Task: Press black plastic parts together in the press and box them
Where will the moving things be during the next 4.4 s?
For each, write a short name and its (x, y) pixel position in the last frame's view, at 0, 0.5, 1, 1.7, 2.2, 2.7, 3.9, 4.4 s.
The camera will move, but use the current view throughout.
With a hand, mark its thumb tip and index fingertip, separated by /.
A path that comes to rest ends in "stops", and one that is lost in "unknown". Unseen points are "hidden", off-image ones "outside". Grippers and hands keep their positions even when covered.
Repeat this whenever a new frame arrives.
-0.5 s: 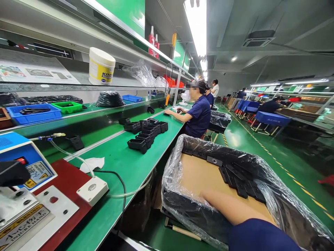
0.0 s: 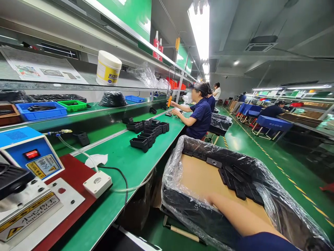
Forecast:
black plastic housing: (13, 178) (13, 178) (13, 178) (13, 178) (13, 178) (19, 168) (18, 174) outside
black plastic cover with hole: hidden (154, 195) outside outside outside outside outside outside

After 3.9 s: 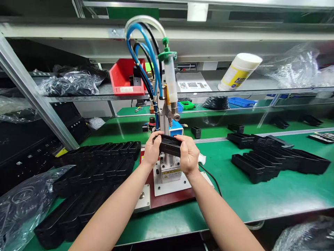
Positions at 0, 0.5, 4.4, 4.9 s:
left hand: (159, 135)/(163, 134) (151, 136)/(154, 145) outside outside
right hand: (184, 143)/(176, 138) (189, 141)/(180, 135) (179, 207)/(183, 208) unknown

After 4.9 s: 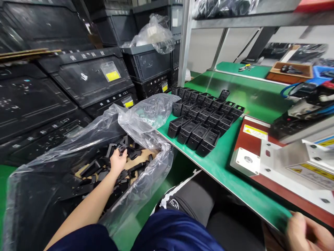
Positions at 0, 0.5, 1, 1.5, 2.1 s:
black plastic housing: (120, 149) (229, 185) outside (285, 238) (304, 239)
left hand: (126, 150)/(125, 149) (222, 174)/(213, 174) unknown

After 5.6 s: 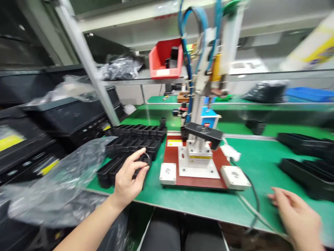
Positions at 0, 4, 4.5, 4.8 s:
black plastic cover with hole: hidden outside (198, 242) (198, 242)
left hand: (146, 167)/(147, 165) (201, 239)/(198, 208) (186, 221)/(185, 215) unknown
right hand: (277, 189)/(273, 192) outside unknown

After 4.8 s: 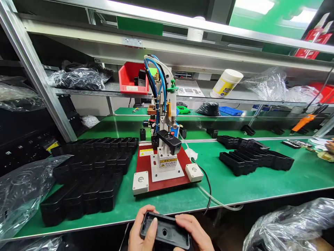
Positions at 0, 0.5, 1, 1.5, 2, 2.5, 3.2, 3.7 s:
black plastic housing: (170, 141) (170, 141) (170, 141) (170, 141) (167, 139) (167, 138) (170, 139) (165, 147)
black plastic cover with hole: (166, 231) (166, 232) (165, 231) (169, 190) (168, 132) (168, 132) (171, 132) (166, 140)

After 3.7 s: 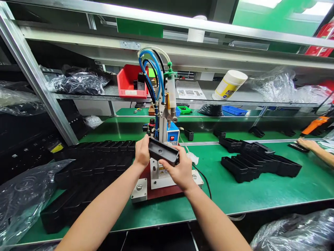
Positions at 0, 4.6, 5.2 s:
left hand: (146, 133)/(155, 141) outside outside/(134, 240)
right hand: (160, 158)/(171, 146) outside outside/(154, 246)

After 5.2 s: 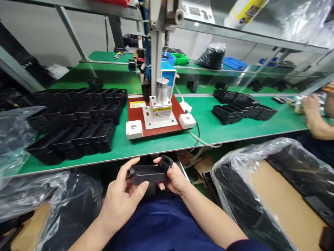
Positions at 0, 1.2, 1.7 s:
left hand: (146, 179)/(137, 158) (158, 182)/(146, 165) (152, 183)/(153, 168)
right hand: (171, 171)/(155, 162) (176, 155)/(156, 157) (178, 152)/(161, 149)

